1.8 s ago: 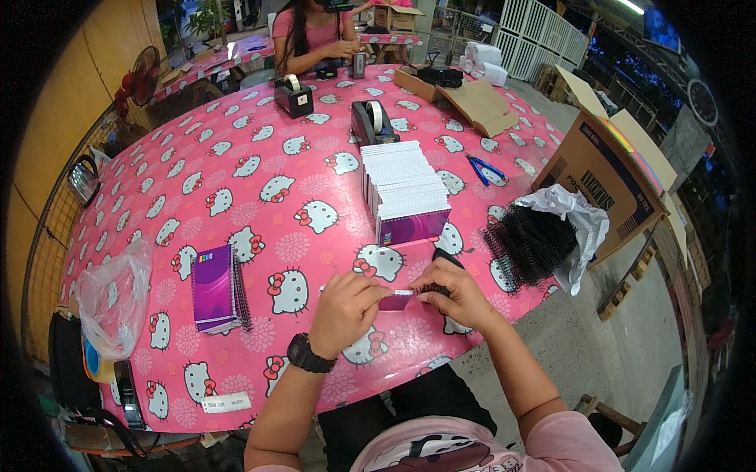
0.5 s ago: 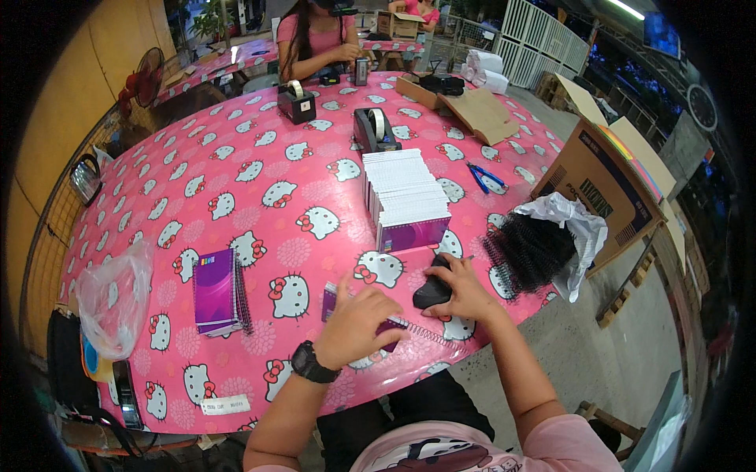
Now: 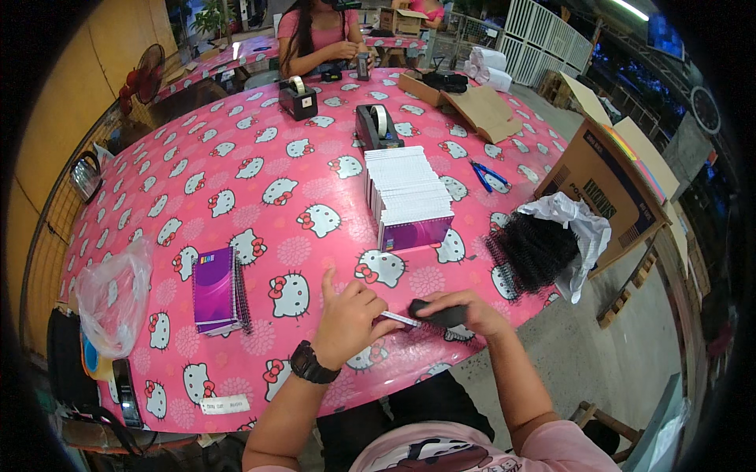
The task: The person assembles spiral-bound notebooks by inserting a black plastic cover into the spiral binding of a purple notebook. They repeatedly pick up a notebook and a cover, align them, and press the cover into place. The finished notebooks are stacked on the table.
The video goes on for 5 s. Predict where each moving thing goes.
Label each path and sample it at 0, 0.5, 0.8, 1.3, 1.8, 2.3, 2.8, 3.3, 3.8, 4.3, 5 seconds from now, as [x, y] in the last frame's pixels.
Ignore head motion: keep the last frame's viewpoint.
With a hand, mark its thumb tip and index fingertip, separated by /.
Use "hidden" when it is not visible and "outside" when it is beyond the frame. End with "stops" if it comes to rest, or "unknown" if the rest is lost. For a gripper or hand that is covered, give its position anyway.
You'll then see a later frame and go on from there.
purple notebook: [376, 319] [372, 318] [379, 318] [380, 321] [383, 313] [384, 314] [400, 324] [391, 321] [387, 319] [391, 320] [396, 381]
black curved rubber pad: [439, 313] [430, 317] [418, 305] [409, 301] [401, 294] [395, 292] [409, 297] [424, 302] [438, 307] stops
black spiral coil: [425, 326] [423, 326] [420, 327] [411, 328] [384, 308] [384, 307] [399, 307] [390, 308] [383, 309] [388, 310] [405, 371]
left hand: [394, 326]/[382, 313] [397, 327]/[389, 297] [395, 327]/[392, 277] [396, 324]/[383, 263] [371, 313]/[355, 293] [378, 312]/[360, 293] [392, 312]/[379, 301] [388, 311]/[373, 303] [385, 311]/[366, 306] [383, 316]/[370, 308] [354, 372]/[345, 364]
right hand: [461, 321]/[425, 310] [432, 326]/[413, 307] [414, 315]/[409, 297] [405, 315]/[397, 298] [401, 312]/[393, 294] [393, 300]/[389, 283] [388, 313]/[385, 293] [380, 315]/[379, 296] [375, 319]/[379, 303] [377, 322]/[380, 308] [366, 382]/[363, 366]

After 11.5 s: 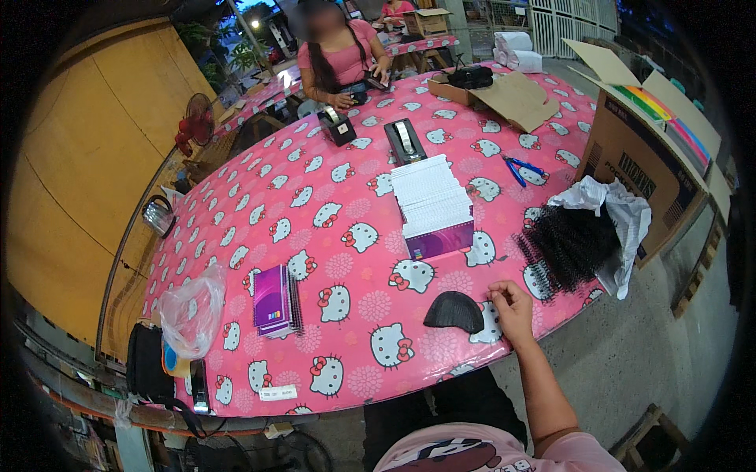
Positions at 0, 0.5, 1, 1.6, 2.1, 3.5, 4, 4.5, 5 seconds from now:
purple notebook: [441, 241] [441, 241] [441, 241] [441, 241] [441, 241] [381, 291] [405, 295] [392, 301] [401, 308]
black curved rubber pad: [455, 313] [455, 313] [455, 313] [455, 313] [455, 313] [498, 234] [478, 207] stops
right hand: [494, 292]/[490, 288] [493, 293]/[489, 288] [494, 292]/[490, 288] [493, 290]/[489, 288] [490, 275]/[489, 269] [507, 228]/[515, 215] [436, 267]/[436, 261] [465, 270]/[463, 264] [527, 315]/[532, 309]

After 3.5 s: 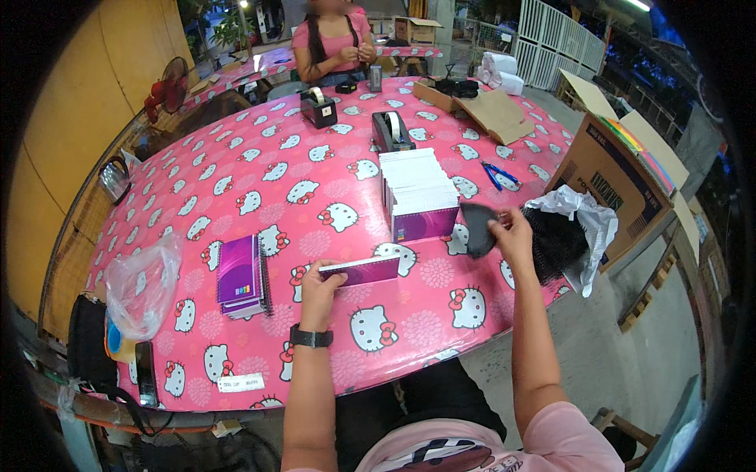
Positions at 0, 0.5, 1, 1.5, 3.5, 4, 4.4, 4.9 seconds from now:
purple notebook: [360, 273] [385, 278] [374, 283] [384, 291] [386, 289] [380, 291] [387, 294] [384, 296]
black curved rubber pad: [478, 229] [464, 200] stops
left hand: [344, 274]/[341, 263] [368, 278]/[365, 269] [389, 288]/[400, 267] [398, 298]/[409, 280] [399, 297]/[410, 280] [389, 297]/[403, 281] [379, 291]/[386, 277] [375, 293]/[380, 280]
right hand: [489, 223]/[496, 213] [423, 251]/[422, 245] [449, 257]/[445, 253] [502, 307]/[507, 302] [493, 458]/[488, 459] outside [468, 448]/[464, 446] [513, 305]/[509, 304]

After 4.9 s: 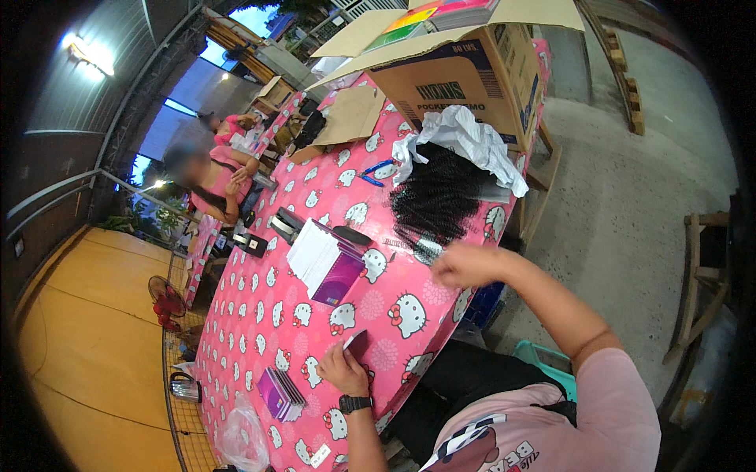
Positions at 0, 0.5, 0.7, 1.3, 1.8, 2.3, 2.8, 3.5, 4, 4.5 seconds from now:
purple notebook: [345, 354] [347, 357] [338, 344] [336, 342] [336, 343] [336, 343] [342, 341] [344, 339] [344, 336] [346, 316]
black curved rubber pad: [352, 236] [352, 236] [352, 236] [352, 236] [352, 236] [352, 236] [352, 236] [360, 211] [407, 282] [409, 267]
black spiral coil: hidden hidden hidden [366, 300] [370, 290] [371, 306] [373, 312] [375, 323] hidden hidden
left hand: [347, 352]/[341, 343] [349, 352]/[344, 344] [340, 340]/[336, 327] [348, 332]/[340, 326] [348, 332]/[343, 328] [348, 332]/[341, 328] [358, 332]/[347, 325] [361, 331]/[354, 328] [369, 323]/[358, 317] [372, 299]/[357, 294]
right hand: [442, 282]/[442, 281] [405, 193]/[407, 190] [398, 186]/[399, 180] [366, 312]/[353, 307] [368, 305]/[354, 307] [366, 318]/[353, 314] [362, 324]/[367, 316] [376, 217]/[369, 199] [415, 271]/[422, 263] [413, 256]/[403, 251]

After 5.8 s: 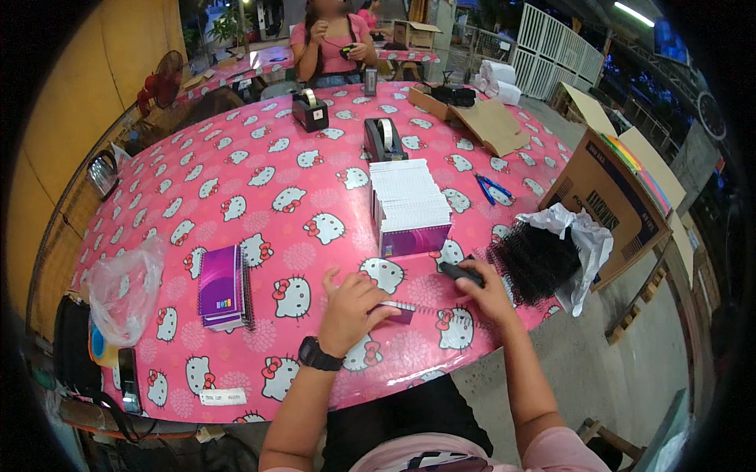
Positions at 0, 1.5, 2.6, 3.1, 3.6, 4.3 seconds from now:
purple notebook: [373, 307] [394, 313] [400, 329] [405, 330] [324, 284] [231, 281]
black curved rubber pad: [462, 274] [398, 292] [379, 300] stops
black spiral coil: [425, 312] [393, 304] [408, 313] [410, 314] [337, 269] [255, 279]
left hand: [398, 314]/[387, 303] [389, 315]/[377, 280] [393, 308]/[387, 296] [397, 305]/[389, 298] [300, 266]/[296, 254] [205, 289]/[200, 279]
right hand: [460, 283]/[460, 267] [418, 300]/[406, 289] [393, 308]/[393, 292] [396, 300]/[398, 293] [431, 291]/[438, 261] [258, 244]/[256, 235]

